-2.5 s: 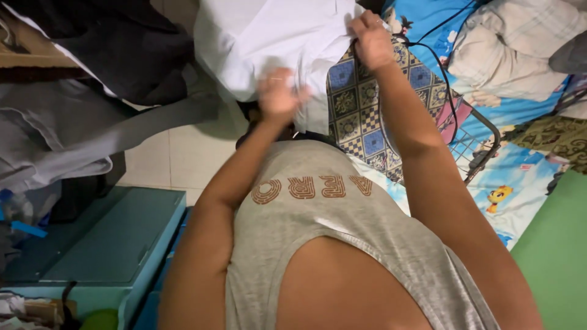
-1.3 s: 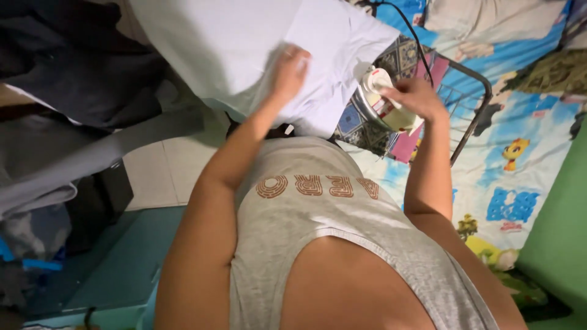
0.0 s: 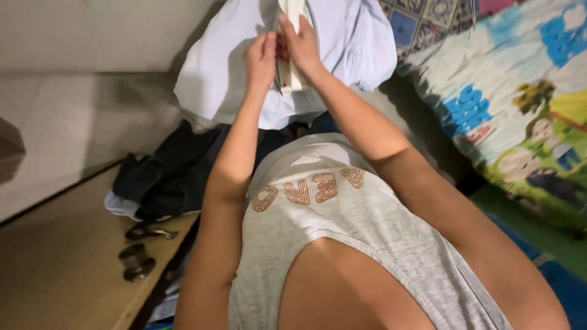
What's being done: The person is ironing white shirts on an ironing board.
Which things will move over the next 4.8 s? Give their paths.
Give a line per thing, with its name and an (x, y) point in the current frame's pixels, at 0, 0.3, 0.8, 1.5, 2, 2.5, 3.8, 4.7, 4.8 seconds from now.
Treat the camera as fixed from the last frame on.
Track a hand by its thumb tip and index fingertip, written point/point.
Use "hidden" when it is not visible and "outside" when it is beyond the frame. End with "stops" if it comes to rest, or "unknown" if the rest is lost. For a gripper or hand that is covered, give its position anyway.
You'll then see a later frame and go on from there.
white electric iron: (293, 44) (295, 35) (296, 39) (311, 15) (302, 15) (300, 27) (283, 39) (276, 44) (275, 34)
white shirt: (275, 64) (275, 64) (277, 51) (285, 32) (289, 29) (292, 34) (299, 49) stops
left hand: (272, 35)/(278, 38) (304, 14)/(293, 4) (302, 19)/(296, 10) outside outside (308, 9)/(300, 8) (288, 26)/(284, 25) (281, 37)/(278, 33) (279, 21)/(275, 17)
right hand: (282, 16)/(284, 25) (369, 25)/(403, 9) (343, 41)/(362, 25) (356, 9)/outside (371, 12)/outside (349, 27)/(350, 3) (348, 34)/(348, 9) (347, 43)/(348, 16) (349, 40)/(348, 16)

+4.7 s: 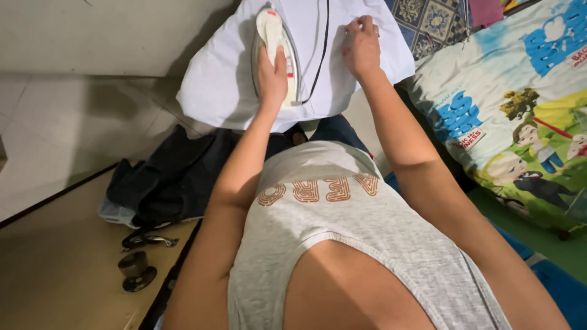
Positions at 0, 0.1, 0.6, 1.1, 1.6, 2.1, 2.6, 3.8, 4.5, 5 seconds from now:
white electric iron: (276, 55) (275, 45) (276, 30) (272, 51) (273, 48) (271, 69) (285, 36) (269, 60) (234, 53) (236, 66)
left hand: (281, 48)/(278, 44) (279, 34)/(275, 28) (274, 5)/(267, 8) (274, 37)/(268, 30) (272, 30)/(264, 21) (273, 55)/(268, 61) (284, 8)/(273, 4) (199, 71)/(185, 68) stops
right hand: (347, 53)/(347, 27) (349, 50)/(347, 26) (350, 45)/(350, 23) (347, 46)/(346, 22) (346, 45)/(345, 22) (349, 41)/(349, 18) (347, 46)/(347, 23) (267, 56)/(246, 14) (234, 45)/(208, 4) (235, 60)/(205, 16)

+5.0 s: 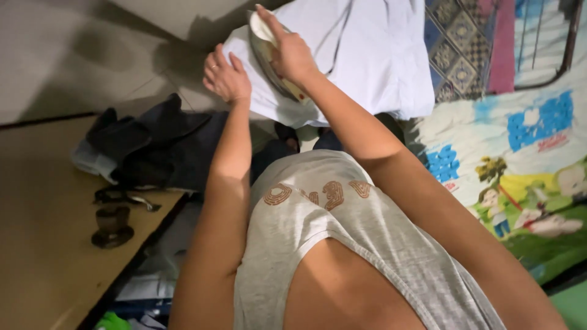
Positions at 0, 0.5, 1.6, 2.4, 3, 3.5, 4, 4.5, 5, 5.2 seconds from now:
white electric iron: (277, 59) (278, 58) (352, 30) (345, 49) (356, 56) (468, 69) (509, 85) stops
white shirt: (332, 60) (332, 60) (318, 51) (325, 48) (325, 58) (342, 81) (354, 93) (343, 106) (341, 102) (334, 97)
left hand: (231, 54)/(217, 45) (232, 50)/(218, 40) (226, 51)/(214, 41) (225, 50)/(213, 40) (225, 57)/(213, 47) (225, 78)/(219, 77) (232, 89)/(233, 86) (233, 153)/(233, 149) (264, 101)/(255, 94) (272, 90)/(259, 83)
right hand: (276, 53)/(260, 3) (277, 53)/(258, 7) (361, 16)/outside (350, 41)/outside (363, 52)/(368, 3) (476, 53)/(500, 7) (439, 101)/(458, 73) (427, 139)/(436, 116) (425, 85)/(447, 57) (412, 47)/(427, 27)

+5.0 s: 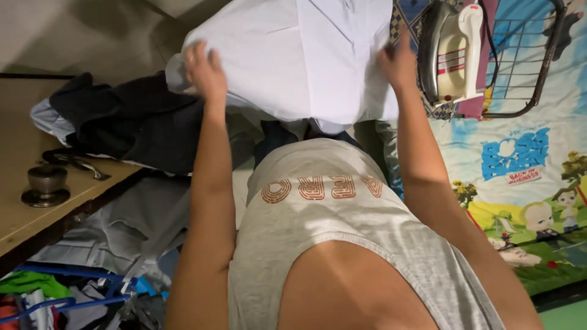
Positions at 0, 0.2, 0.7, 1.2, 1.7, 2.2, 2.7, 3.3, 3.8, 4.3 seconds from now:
white electric iron: (451, 55) (451, 55) (451, 55) (407, 53) (321, 66) (319, 57) (317, 30) (311, 24) (300, 24) (296, 35)
white shirt: (293, 60) (289, 55) (291, 44) (298, 48) (298, 48) (298, 48) (298, 48) (298, 48) (283, 34) (268, 36)
left hand: (215, 50)/(205, 41) (224, 40)/(211, 31) (217, 44)/(216, 41) (248, 32)/(238, 19) (254, 28)/(247, 13) (251, 25)/(245, 12) (250, 26)/(247, 12) (265, 23)/(263, 9) (306, 15)/(302, 11) (305, 22)/(297, 19)
right hand: (379, 52)/(400, 23) (370, 14)/outside (440, 8)/outside (405, 41)/(408, 43) (312, 47)/(338, 21) (311, 41)/(328, 9) (310, 9)/outside outside outside outside

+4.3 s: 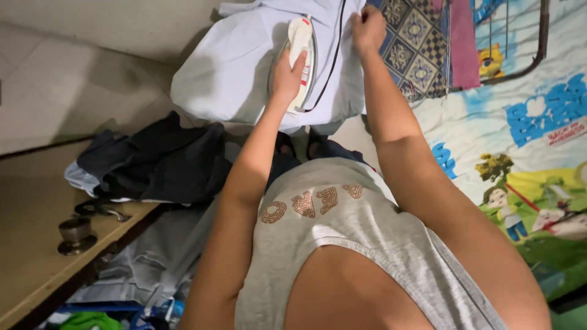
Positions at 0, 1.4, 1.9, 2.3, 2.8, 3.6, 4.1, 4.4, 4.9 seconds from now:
white electric iron: (297, 66) (298, 78) (315, 77) (302, 65) (287, 73) (263, 61) (254, 59) (267, 80) (296, 103)
white shirt: (271, 64) (270, 80) (284, 77) (284, 77) (284, 77) (284, 77) (284, 77) (288, 77) (279, 84)
left hand: (304, 53)/(296, 50) (302, 63)/(297, 65) (256, 75)/(254, 66) (222, 71)/(209, 61) (222, 66)/(208, 56) (216, 67)/(204, 56) (213, 66)/(201, 55) (210, 61)/(202, 62) (201, 109)/(198, 112)
right hand: (354, 12)/(361, 15) (343, 49)/(349, 50) (308, 70)/(321, 28) (304, 52)/(301, 21) (293, 59)/(285, 27) (268, 46)/(265, 21) (255, 45)/(252, 18) (268, 69)/(261, 37) (297, 92)/(297, 62)

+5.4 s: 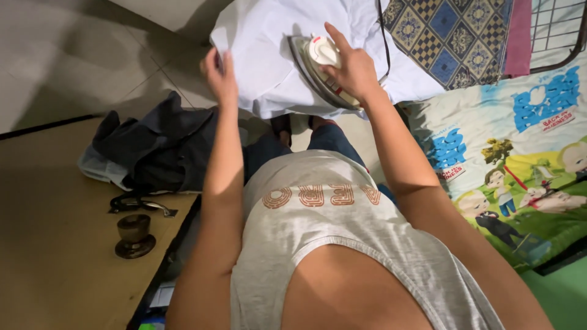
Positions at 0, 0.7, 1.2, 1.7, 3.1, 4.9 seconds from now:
white electric iron: (326, 72) (299, 57) (297, 50) (310, 53) (327, 37) (332, 46)
white shirt: (307, 55) (305, 61) (307, 59) (310, 59) (320, 53) (321, 56)
left hand: (227, 52)/(219, 48) (217, 55)/(218, 60) (223, 47)/(216, 51) (227, 45)/(221, 50) (239, 50)/(238, 56) (235, 50)/(236, 56)
right hand: (322, 69)/(328, 24) (284, 65)/(285, 33) (281, 59)/(286, 31) (294, 57)/(305, 31) (314, 40)/(318, 11) (323, 39)/(335, 18)

